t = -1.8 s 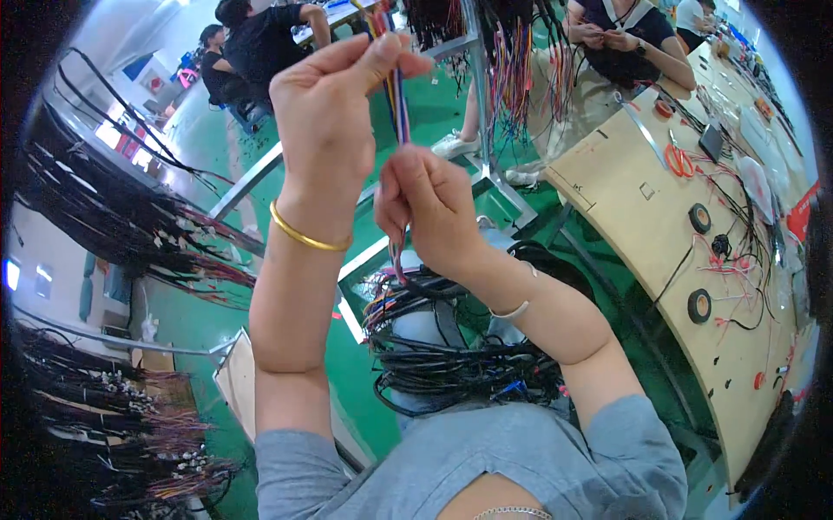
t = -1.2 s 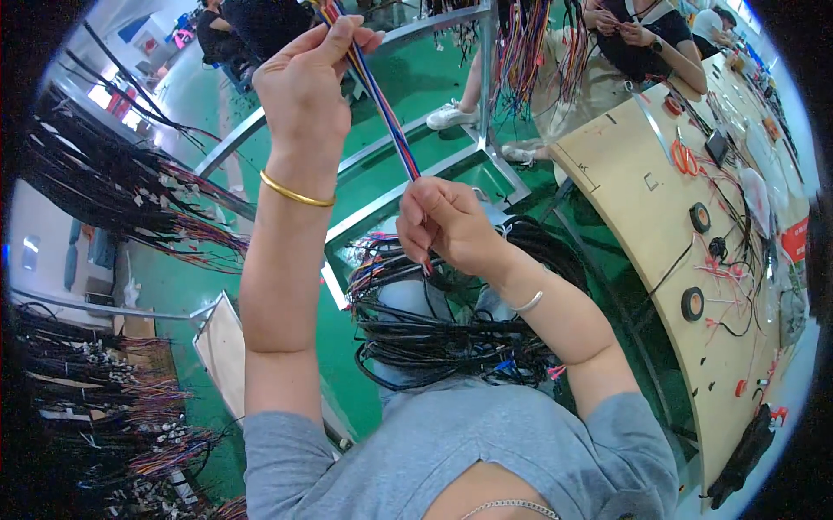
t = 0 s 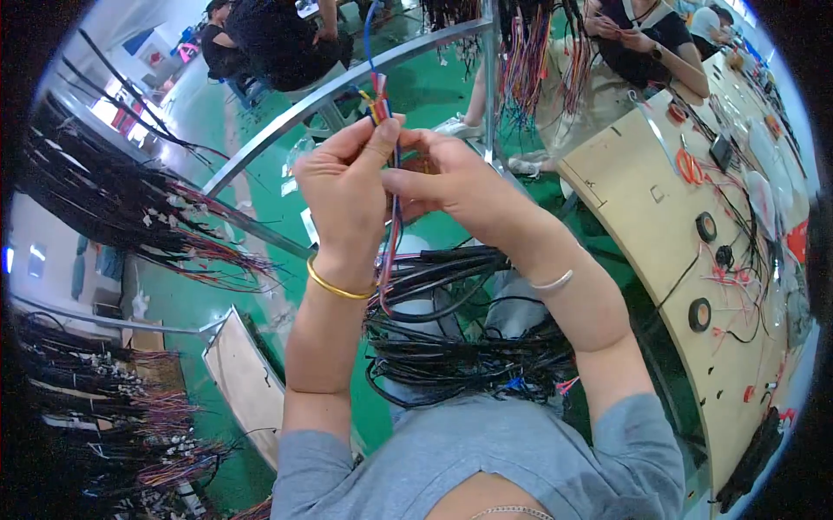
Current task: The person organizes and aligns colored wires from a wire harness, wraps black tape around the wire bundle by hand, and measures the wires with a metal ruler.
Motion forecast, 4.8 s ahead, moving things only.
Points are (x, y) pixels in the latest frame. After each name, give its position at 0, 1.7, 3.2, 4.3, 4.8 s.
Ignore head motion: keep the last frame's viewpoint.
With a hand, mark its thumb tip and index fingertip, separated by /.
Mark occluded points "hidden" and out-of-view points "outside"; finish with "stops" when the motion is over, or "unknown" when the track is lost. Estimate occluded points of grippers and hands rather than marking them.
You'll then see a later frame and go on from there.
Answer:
multicolored wire bundle of a harness: (394, 195) (419, 217) (311, 286) (343, 313) (314, 292)
left hand: (388, 121)/(391, 117) (268, 180)/(266, 165) (193, 298)/(196, 286) (215, 280)/(220, 267) (184, 291)/(191, 279)
right hand: (399, 160)/(385, 163) (500, 271)/(502, 263) (358, 287)/(362, 290) (370, 291)/(373, 293) (653, 210)/(655, 205)

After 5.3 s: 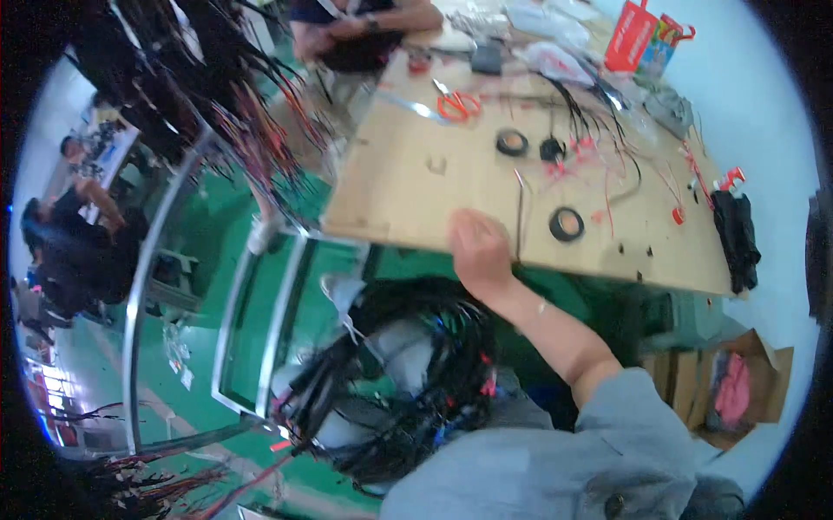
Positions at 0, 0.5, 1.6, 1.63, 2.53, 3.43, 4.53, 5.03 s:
multicolored wire bundle of a harness: (241, 490) (218, 496) (193, 479) (193, 479) (197, 469) (201, 447) (199, 435) (165, 432)
left hand: outside outside/(180, 519) (151, 470)/(145, 458) (152, 469)/(145, 456) (167, 447)/(158, 432) (167, 414)/(168, 399) (163, 402)/(168, 393) (118, 411)/(118, 399)
right hand: (456, 232)/(458, 225) (469, 214)/(470, 224) (154, 443)/(150, 432) (151, 451)/(150, 443) (158, 446)/(151, 439) (163, 418)/(152, 410) (153, 411)/(155, 400) (140, 431)/(161, 440)

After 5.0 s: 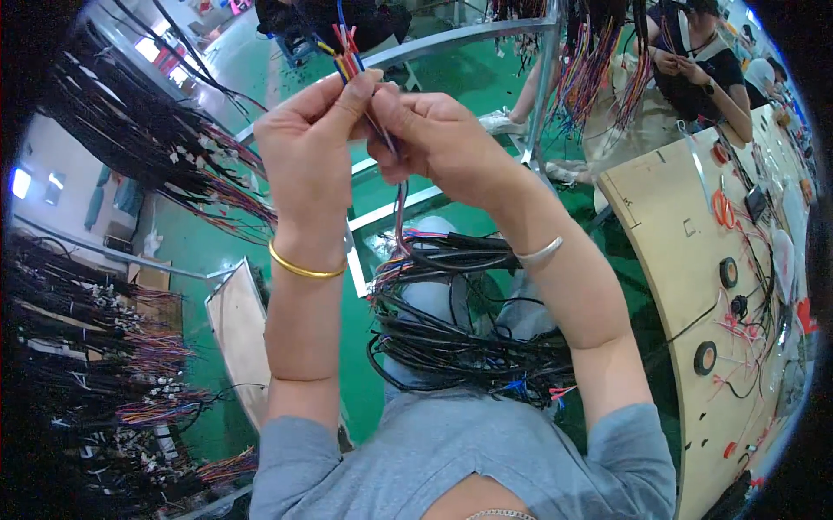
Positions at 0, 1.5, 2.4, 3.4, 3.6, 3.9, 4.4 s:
multicolored wire bundle of a harness: (385, 138) (364, 169) (391, 190) (378, 183) (378, 181) (388, 177) (395, 179)
left hand: (369, 73)/(373, 71) (343, 132)/(356, 129) (367, 140)/(383, 138) (300, 194)/(307, 186) (164, 149)/(178, 125) (170, 11)/(212, 37) (345, 155)/(351, 146)
right hand: (369, 108)/(359, 139) (366, 172)/(368, 173) (394, 218)/(388, 198) (389, 195)/(389, 222) (390, 193)/(388, 219) (398, 190)/(393, 219) (407, 195)/(400, 221)

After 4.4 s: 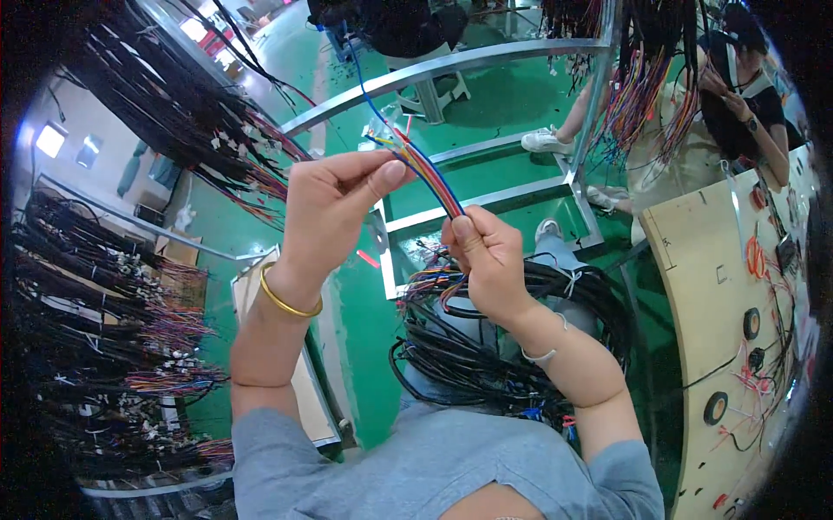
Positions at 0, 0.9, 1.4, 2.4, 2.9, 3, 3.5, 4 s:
multicolored wire bundle of a harness: (445, 199) (437, 206) (434, 206) (429, 224) (432, 261) (434, 268) (433, 281) (416, 298)
left hand: (398, 169)/(404, 159) (418, 159)/(418, 155) (414, 161)/(417, 155) (433, 236)/(452, 221) (424, 286)/(399, 282) (437, 280)/(404, 288) (448, 274)/(420, 308) (421, 296)/(399, 324)
right hand: (456, 216)/(445, 240) (441, 224)/(437, 240) (438, 226)/(436, 242) (434, 238)/(432, 238) (436, 281)/(425, 277) (436, 283)/(425, 283) (440, 286)/(438, 299) (430, 303)/(435, 313)

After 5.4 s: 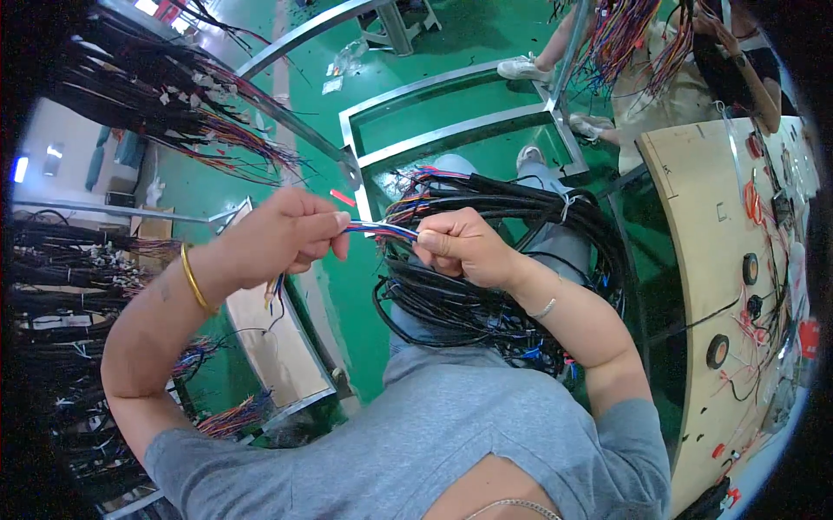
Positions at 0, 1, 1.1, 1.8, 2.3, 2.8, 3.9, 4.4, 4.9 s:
multicolored wire bundle of a harness: (375, 229) (400, 235) (411, 239) (439, 226) (428, 230) (457, 220) (427, 216) (449, 204) (454, 211)
left hand: (347, 222)/(338, 257) (395, 240)/(374, 260) (396, 244)/(378, 263) (415, 231)/(398, 238) (395, 241)/(381, 237) (441, 281)/(462, 267) (404, 197)/(449, 204) (441, 214)/(477, 218) (453, 221)/(490, 218)
right hand: (420, 237)/(429, 263) (426, 244)/(438, 271) (430, 243)/(440, 270) (458, 234)/(460, 261) (420, 213)/(400, 239) (497, 239)/(496, 234) (477, 287)/(478, 278) (485, 203)/(482, 183) (483, 212)/(481, 203)

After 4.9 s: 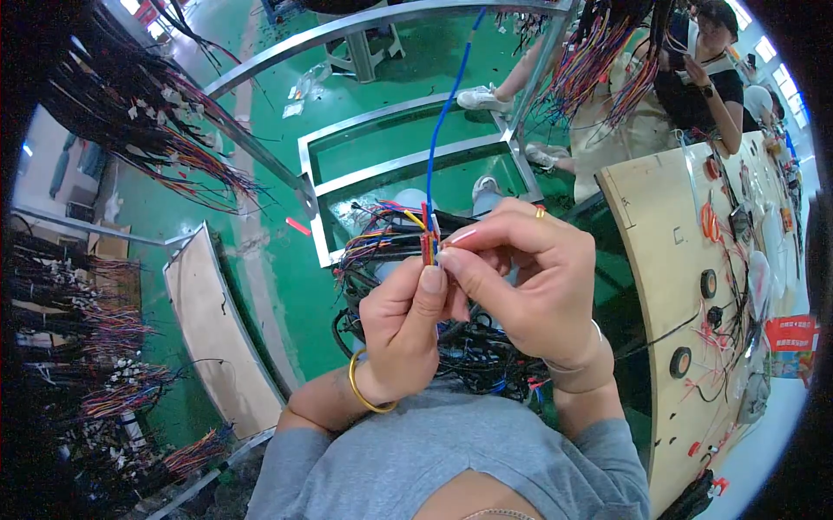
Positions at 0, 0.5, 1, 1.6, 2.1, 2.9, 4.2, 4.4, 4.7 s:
multicolored wire bundle of a harness: (431, 257) (433, 258) (444, 257) (449, 257) (451, 264) (466, 277) (462, 263) stops
left hand: (430, 268)/(464, 262) (444, 270)/(464, 255) (449, 270)/(475, 261) (457, 274)/(477, 280) (460, 279)/(481, 277) (469, 290)/(479, 325) (450, 269)/(470, 292) (449, 273)/(466, 295) (446, 276)/(467, 298)
right hand: (459, 258)/(457, 250) (460, 260)/(458, 251) (470, 259)/(470, 248) (464, 262)/(471, 245) (460, 268)/(457, 237) (469, 297)/(460, 267) (467, 272)/(472, 257) (469, 272)/(478, 258) (477, 270)/(485, 256)

